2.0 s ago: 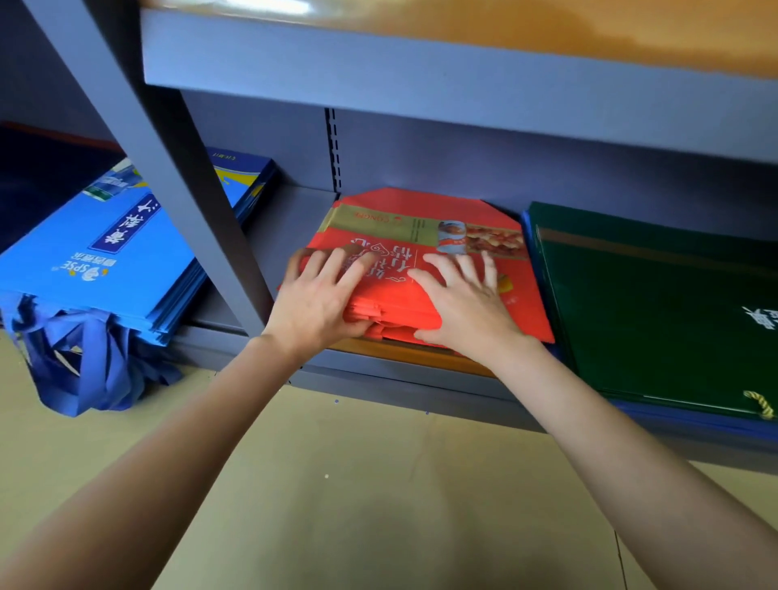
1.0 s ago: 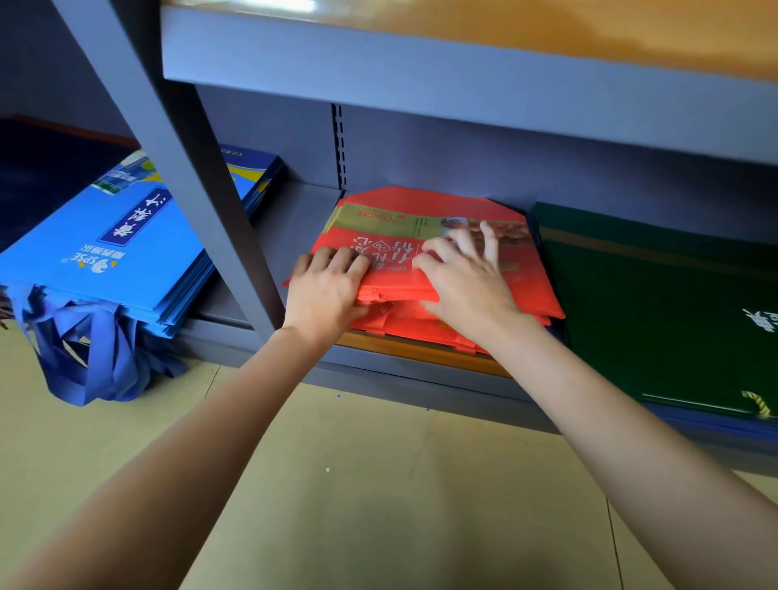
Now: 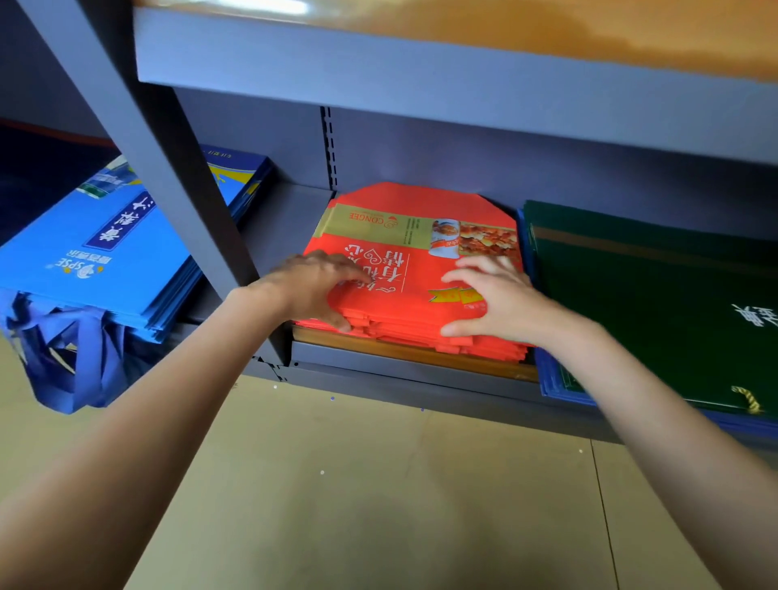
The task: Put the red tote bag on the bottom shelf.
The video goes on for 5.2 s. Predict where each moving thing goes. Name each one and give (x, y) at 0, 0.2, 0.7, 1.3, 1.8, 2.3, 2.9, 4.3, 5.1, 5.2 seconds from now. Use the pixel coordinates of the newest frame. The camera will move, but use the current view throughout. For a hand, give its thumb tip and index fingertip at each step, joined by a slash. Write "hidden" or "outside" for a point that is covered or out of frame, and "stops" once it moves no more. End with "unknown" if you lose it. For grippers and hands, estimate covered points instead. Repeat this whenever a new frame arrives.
left hand: (352, 329)/(373, 275) (348, 333)/(372, 268) (409, 334)/(413, 276) (411, 298)/(415, 283) (414, 322)/(423, 290) (364, 288)/(377, 276) (363, 312)/(373, 277) (383, 340)/(386, 279) (447, 344)/(446, 275) (448, 343)/(447, 274)
right hand: (435, 331)/(436, 274) (452, 356)/(448, 284) (451, 337)/(451, 295) (455, 320)/(460, 303) (456, 337)/(464, 317) (453, 335)/(459, 321) (449, 303)/(453, 293) (452, 346)/(453, 311) (487, 347)/(496, 294) (493, 347)/(502, 292)

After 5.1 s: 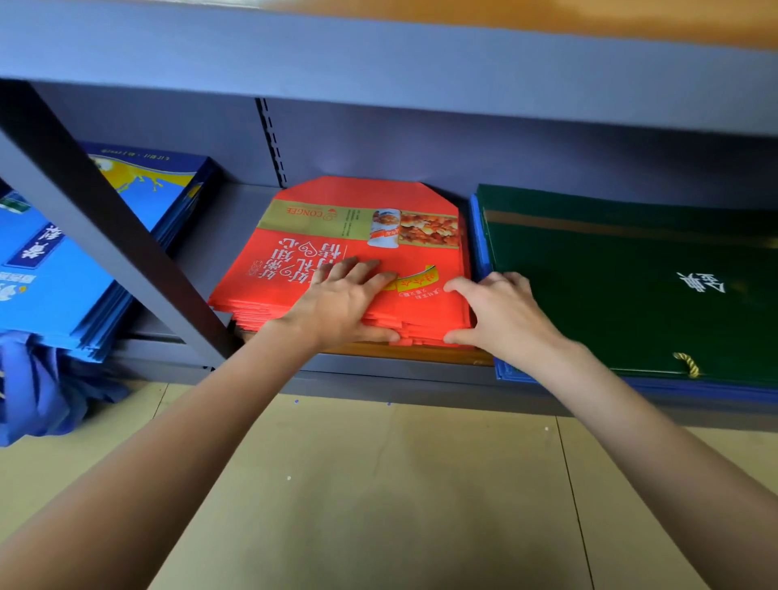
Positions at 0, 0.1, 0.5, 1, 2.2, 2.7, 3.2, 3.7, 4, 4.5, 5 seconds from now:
red tote bag: (353, 247) (353, 247) (354, 249) (356, 247) (368, 247) (372, 246) (369, 248) stops
left hand: (400, 337)/(396, 266) (401, 336)/(397, 265) (401, 337)/(401, 270) (320, 333)/(289, 239) (295, 343)/(285, 246) (309, 349)/(309, 244) (387, 339)/(395, 261) (388, 338)/(393, 259) (384, 340)/(385, 262) (394, 337)/(393, 262) (386, 333)/(388, 264)
right hand: (439, 336)/(445, 281) (445, 335)/(452, 279) (455, 337)/(450, 275) (425, 342)/(412, 262) (435, 347)/(417, 259) (447, 348)/(426, 264) (481, 335)/(463, 281) (484, 334)/(463, 276) (472, 337)/(457, 277) (458, 336)/(456, 279) (472, 337)/(459, 282)

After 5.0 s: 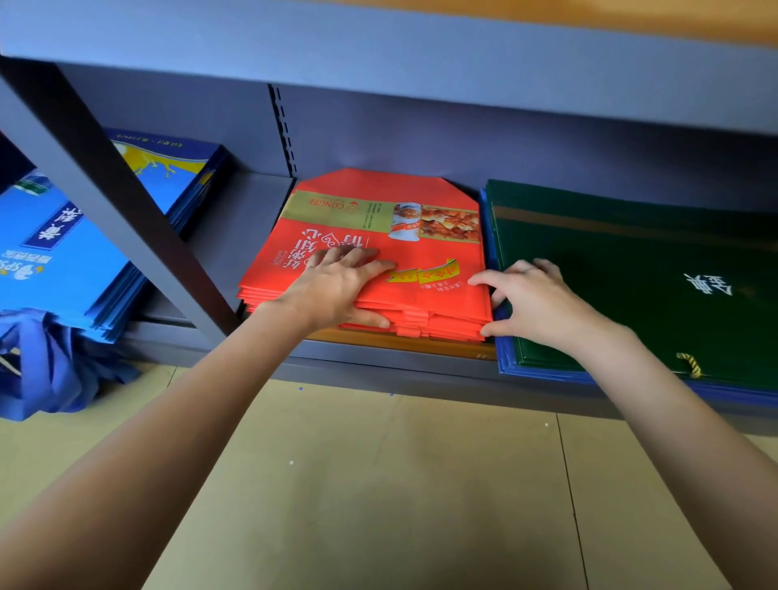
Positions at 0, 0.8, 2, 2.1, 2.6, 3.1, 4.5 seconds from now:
left hand: (391, 324)/(395, 256) (395, 325)/(400, 255) (395, 323)/(386, 265) (392, 322)/(388, 264) (390, 324)/(381, 257) (321, 329)/(301, 241) (294, 330)/(306, 238)
right hand: (476, 331)/(465, 277) (485, 315)/(473, 275) (472, 321)/(465, 271) (477, 339)/(466, 277) (452, 335)/(455, 269) (455, 331)/(442, 261) (448, 321)/(430, 271)

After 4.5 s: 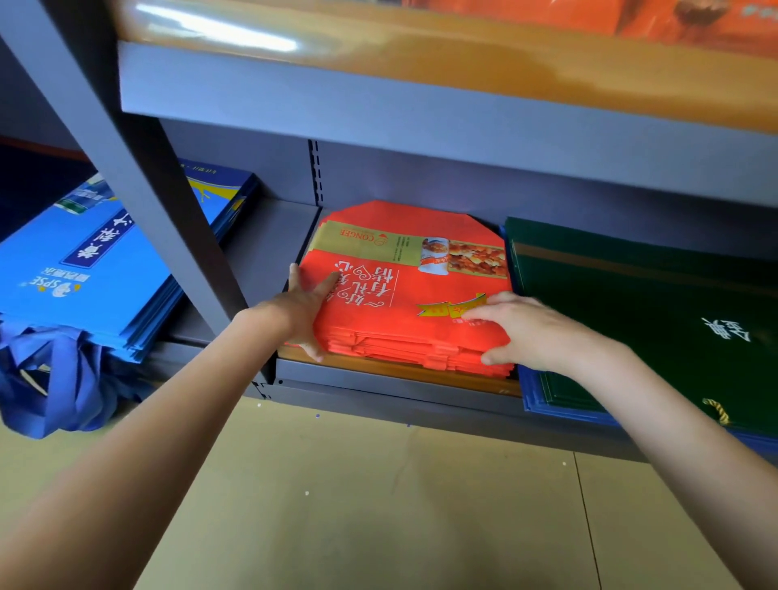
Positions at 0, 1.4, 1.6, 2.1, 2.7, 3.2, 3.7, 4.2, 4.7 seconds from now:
left hand: (320, 358)/(336, 268) (401, 343)/(416, 301) (398, 330)/(409, 301) (388, 341)/(399, 299) (388, 349)/(400, 297) (310, 352)/(333, 263) (309, 353)/(337, 265) (309, 352)/(337, 265) (298, 405)/(358, 341)
right hand: (476, 357)/(457, 306) (516, 376)/(499, 317) (510, 365)/(506, 310) (495, 361)/(503, 320) (491, 364)/(499, 308) (473, 358)/(478, 307) (475, 360)/(473, 309) (462, 354)/(447, 324) (466, 326)/(452, 308)

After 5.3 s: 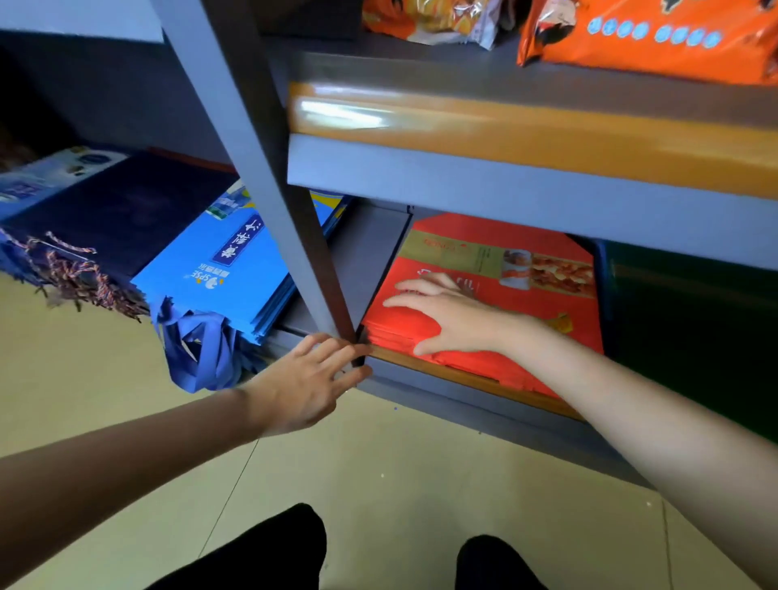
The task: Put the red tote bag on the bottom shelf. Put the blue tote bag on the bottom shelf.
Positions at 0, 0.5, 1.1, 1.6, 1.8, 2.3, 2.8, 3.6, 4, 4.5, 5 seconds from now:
blue tote bag: (241, 240) (241, 240) (241, 240) (235, 239) (237, 241) (246, 244) (241, 244) (238, 240) (246, 248) (237, 248) (223, 236)
left hand: (324, 394)/(363, 363) (282, 356)/(314, 335) (149, 316)/(176, 272) (151, 287)/(188, 251) (151, 282)/(188, 246) (178, 290)/(211, 266) (175, 298)/(197, 263) (163, 301)/(195, 247) (177, 312)/(212, 260) (174, 313)/(210, 262) (158, 295)/(190, 264)
right hand: (413, 346)/(382, 300) (347, 374)/(349, 353) (207, 329)/(218, 287) (236, 332)/(264, 273) (238, 337)/(266, 272) (236, 334)/(255, 267) (242, 332)/(254, 263) (248, 333)/(268, 266) (254, 332)/(271, 274) (238, 335)/(249, 295) (217, 310)/(243, 284)

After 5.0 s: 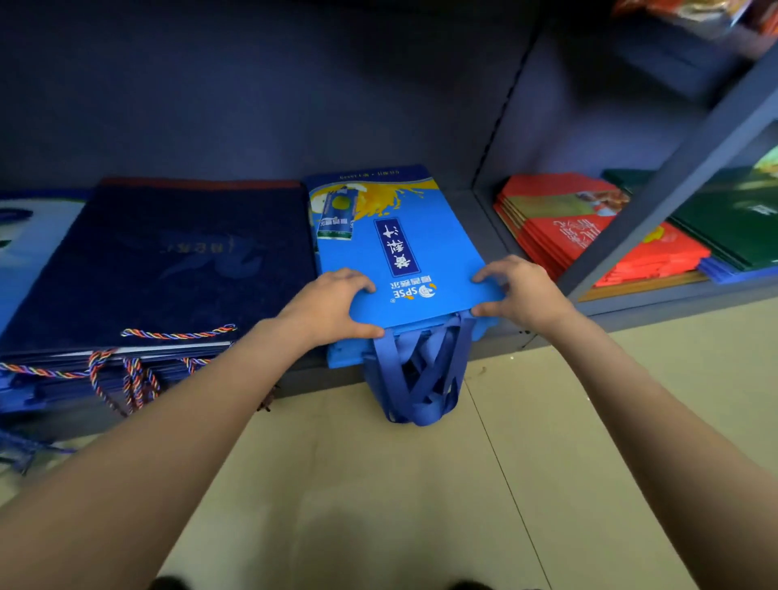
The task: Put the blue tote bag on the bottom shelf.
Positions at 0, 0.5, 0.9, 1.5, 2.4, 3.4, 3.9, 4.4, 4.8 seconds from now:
blue tote bag: (396, 246) (409, 222) (405, 233) (394, 253) (399, 216) (403, 221) (402, 227) (402, 222) (403, 211)
left hand: (384, 333)/(377, 289) (396, 250)/(384, 240) (400, 273)/(392, 253) (395, 318)/(382, 290) (412, 237)/(392, 226) (408, 288)/(414, 245) (400, 282)/(409, 252) (406, 242)/(409, 238) (409, 238)/(405, 230)
right hand: (472, 314)/(474, 280) (492, 284)/(523, 259) (443, 308)/(486, 281) (526, 291)/(531, 257) (417, 308)/(414, 321) (454, 332)/(483, 324) (446, 341)/(457, 350) (430, 353)/(410, 308) (403, 304)/(408, 246)

